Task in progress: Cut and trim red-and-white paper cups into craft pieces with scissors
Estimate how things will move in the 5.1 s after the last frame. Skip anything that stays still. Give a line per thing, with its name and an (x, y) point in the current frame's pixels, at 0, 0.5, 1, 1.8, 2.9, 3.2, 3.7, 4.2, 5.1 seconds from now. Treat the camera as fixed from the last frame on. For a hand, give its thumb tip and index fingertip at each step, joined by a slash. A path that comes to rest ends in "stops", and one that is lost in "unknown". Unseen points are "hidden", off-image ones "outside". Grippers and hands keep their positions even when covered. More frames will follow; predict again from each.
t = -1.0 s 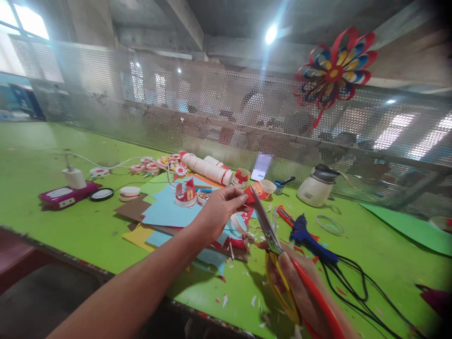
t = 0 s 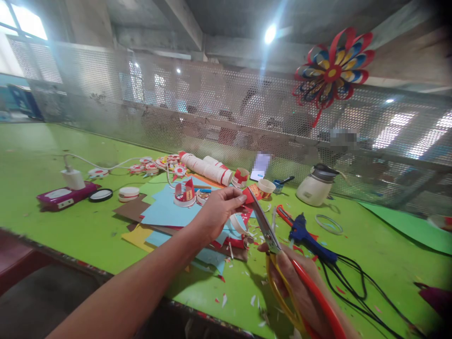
right hand: (273, 252)/(260, 256) (275, 250)/(259, 250) (269, 254)/(257, 245) (264, 254)/(256, 242) (267, 254)/(256, 243) (267, 254)/(256, 245) (266, 254)/(256, 248) (266, 255)/(257, 251) (271, 255)/(255, 253)

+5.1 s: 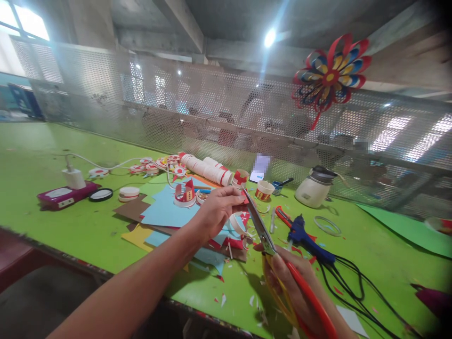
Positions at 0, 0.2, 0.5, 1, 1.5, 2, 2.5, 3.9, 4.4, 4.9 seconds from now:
large scissors with red and yellow handles: (269, 248) (269, 248) (269, 247) (273, 239) (297, 228) (289, 229) (283, 233) (283, 231) (276, 231) (270, 232)
small red-and-white paper cup piece: (244, 198) (245, 198) (245, 199) (247, 204) (264, 232) (269, 242) (268, 246) (255, 211) (249, 200) (247, 189)
left hand: (246, 199)/(243, 201) (248, 200)/(244, 202) (248, 201)/(245, 203) (249, 201)/(246, 204) (270, 228)/(267, 235) (274, 241)/(272, 252) (280, 250)/(269, 252) (259, 208)/(253, 206) (252, 196)/(248, 196) (247, 187)/(245, 187)
right hand: (270, 255)/(254, 253) (270, 253)/(255, 253) (270, 254)/(255, 254) (272, 249)/(261, 247) (282, 240)/(280, 229) (274, 245)/(273, 229) (271, 249)/(269, 233) (278, 238)/(267, 238) (278, 240)/(268, 251) (272, 237)/(260, 242)

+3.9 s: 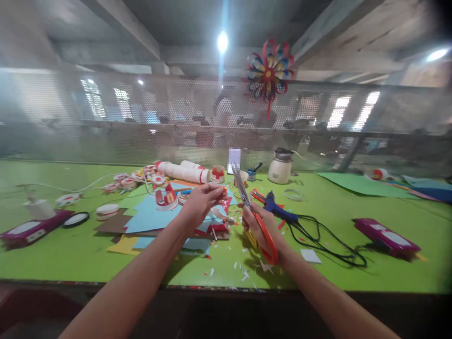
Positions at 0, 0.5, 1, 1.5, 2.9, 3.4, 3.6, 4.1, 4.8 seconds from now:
large scissors with red and yellow handles: (246, 202) (241, 203) (238, 206) hidden (246, 218) (245, 218) (246, 218) (247, 206) (255, 196)
small red-and-white paper cup piece: (224, 193) (217, 185) (214, 177) (212, 180) (213, 181) (213, 181) (213, 181) (217, 184) (245, 212)
left hand: (226, 190)/(223, 190) (218, 182)/(216, 183) (213, 175)/(212, 176) (213, 179)/(211, 181) (214, 180)/(213, 183) (214, 180)/(213, 183) (214, 180)/(213, 183) (217, 182)/(218, 185) (245, 216)/(253, 217)
right hand: (242, 208)/(237, 212) (242, 209)/(239, 221) (237, 208)/(233, 217) unknown

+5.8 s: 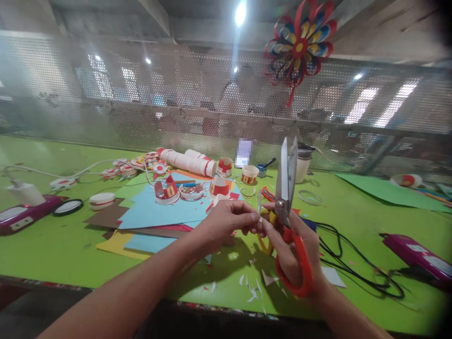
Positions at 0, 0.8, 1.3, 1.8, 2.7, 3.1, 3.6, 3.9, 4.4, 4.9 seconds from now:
large scissors with red and yellow handles: (282, 211) (256, 223) (258, 227) (258, 228) (257, 227) (258, 228) (258, 227) (262, 221) (254, 231) (254, 235)
small red-and-white paper cup piece: (260, 221) (225, 180) (226, 181) (226, 180) (226, 181) (226, 182) (226, 181) (226, 182) (215, 177) (212, 179)
left hand: (262, 218)/(260, 224) (224, 177)/(225, 179) (228, 179)/(228, 182) (228, 179)/(229, 182) (228, 180)/(227, 182) (228, 180)/(227, 182) (228, 180)/(227, 182) (227, 181)/(226, 185) (215, 176)/(213, 179) (212, 176)/(209, 179)
right hand: (266, 223)/(265, 207) (256, 228)/(243, 224) (255, 235)/(244, 226) (256, 234)/(244, 226) (257, 232)/(243, 229) (257, 233)/(241, 228) (255, 232)/(244, 229) (259, 229)/(249, 228) (253, 239)/(242, 236) (251, 246)/(243, 241)

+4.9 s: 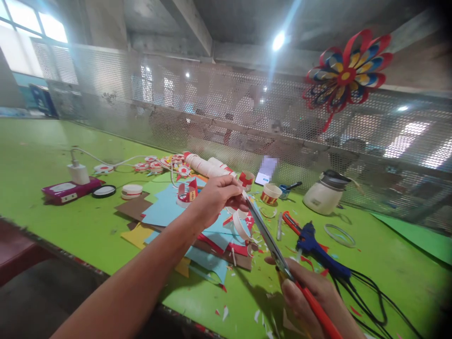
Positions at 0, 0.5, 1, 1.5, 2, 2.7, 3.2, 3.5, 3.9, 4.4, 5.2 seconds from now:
large scissors with red and yellow handles: (282, 266) (282, 264) (280, 256) (281, 256) (280, 266) (279, 264) stops
small red-and-white paper cup piece: (244, 194) (244, 196) (231, 199) (230, 196) (241, 193) (243, 193) stops
left hand: (244, 191)/(242, 193) (244, 193)/(243, 195) (231, 200)/(231, 203) (231, 199)/(231, 199) (241, 188)/(237, 188) (242, 189)/(241, 190) (244, 188)/(241, 191) (244, 189)/(242, 192) (245, 188)/(241, 191) (245, 188)/(241, 191) (248, 191)/(244, 194)
right hand: (280, 279)/(265, 269) (281, 273)/(265, 265) (279, 263)/(267, 260) (277, 264)/(265, 260) (276, 274)/(265, 266) (276, 271)/(263, 259) (273, 271)/(262, 258) (273, 272)/(262, 258) (273, 272)/(263, 257) (274, 271)/(262, 259) (275, 268)/(264, 257)

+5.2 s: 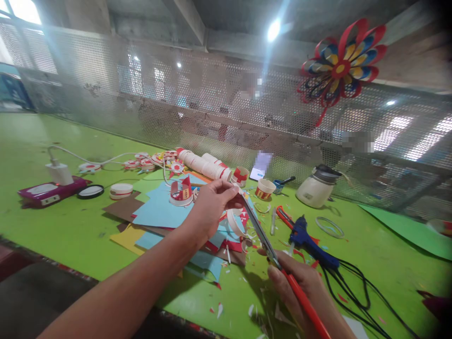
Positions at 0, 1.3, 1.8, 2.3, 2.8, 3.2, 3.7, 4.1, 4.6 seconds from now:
right hand: (268, 265)/(258, 253) (268, 266)/(258, 256) (268, 267)/(258, 256) (273, 267)/(257, 260) (283, 272)/(262, 259) (278, 273)/(258, 266) (277, 276)/(260, 272) (278, 273)/(260, 268) (276, 272)/(260, 261)

